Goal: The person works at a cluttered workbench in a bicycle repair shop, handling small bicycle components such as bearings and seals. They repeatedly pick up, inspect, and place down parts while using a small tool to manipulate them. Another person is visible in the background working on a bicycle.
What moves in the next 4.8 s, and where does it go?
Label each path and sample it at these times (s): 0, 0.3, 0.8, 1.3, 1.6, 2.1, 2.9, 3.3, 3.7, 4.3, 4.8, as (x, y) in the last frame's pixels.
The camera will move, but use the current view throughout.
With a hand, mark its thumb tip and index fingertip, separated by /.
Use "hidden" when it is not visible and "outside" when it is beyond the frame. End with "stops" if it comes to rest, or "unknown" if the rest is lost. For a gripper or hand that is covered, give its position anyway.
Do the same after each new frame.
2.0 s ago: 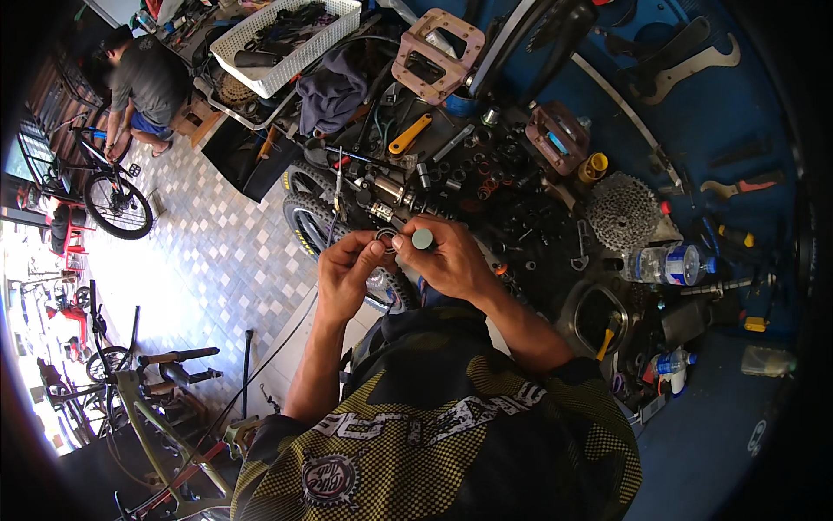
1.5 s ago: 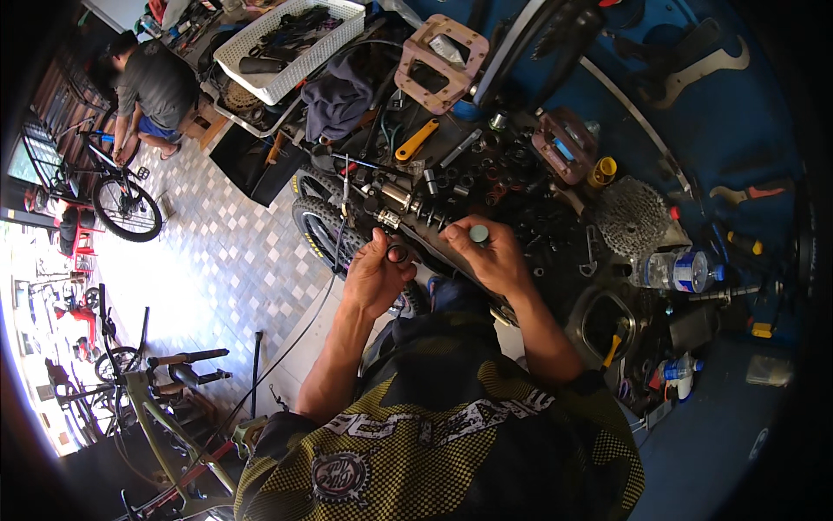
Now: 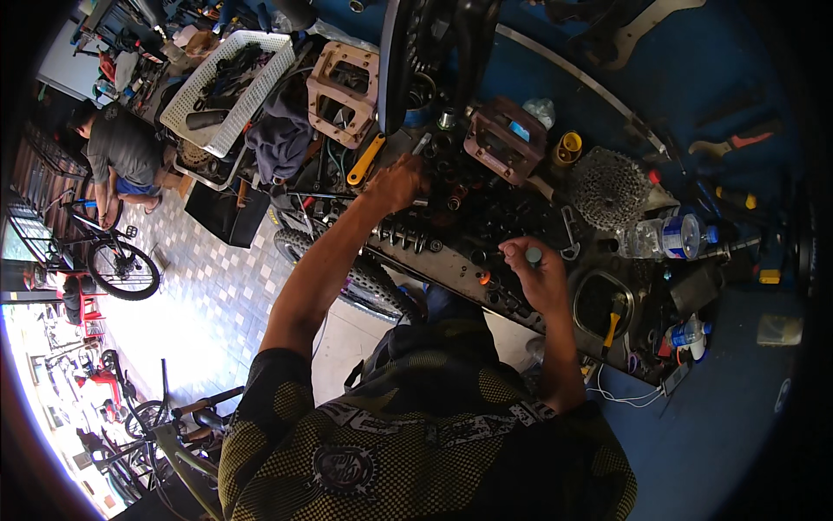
small tool with grey-green handle: (534, 255) (537, 254) (515, 267) (433, 343) (427, 346) (425, 349) (508, 305) (499, 199) (461, 194) (469, 177) (455, 190)
metal bearing ring: hidden hidden (383, 243) (355, 285) (358, 285) (375, 290) (405, 291) (383, 291) (380, 296) (373, 298) (370, 300)
left hand: (409, 191)/(423, 189) (414, 187)/(418, 180) (368, 251)/(381, 245) (339, 297)/(356, 285) (342, 298)/(358, 286) (359, 300)/(378, 291) (385, 299)/(400, 293) (369, 299)/(377, 292) (367, 303)/(374, 296) (359, 304)/(369, 297) (356, 304)/(365, 298)
right hand: (509, 247)/(504, 251) (512, 243)/(501, 247) (580, 269)/(485, 253) (509, 332)/(415, 337) (493, 340)/(419, 325) (469, 351)/(428, 328) (560, 327)/(487, 293) (482, 205)/(480, 193) (458, 203)/(456, 193) (458, 192)/(459, 182) (452, 204)/(456, 184)

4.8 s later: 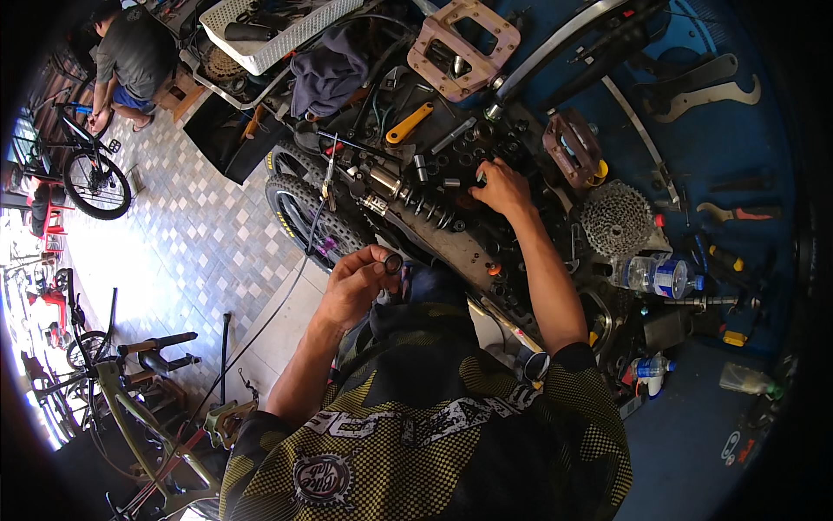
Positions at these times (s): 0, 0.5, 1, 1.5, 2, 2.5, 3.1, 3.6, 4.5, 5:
small tool with grey-green handle: (482, 180) (499, 175) (505, 168) (492, 173) (500, 200) (512, 188) (530, 172) (517, 181) (519, 185) (550, 178)
right hand: (475, 192)/(483, 174) (482, 181)/(483, 170) (488, 175)/(491, 172) (480, 180)/(480, 176) (497, 208)/(498, 198) (502, 192)/(506, 186) (518, 173)/(520, 165) (502, 185)/(509, 180) (509, 189)/(518, 189) (541, 175)/(551, 169)

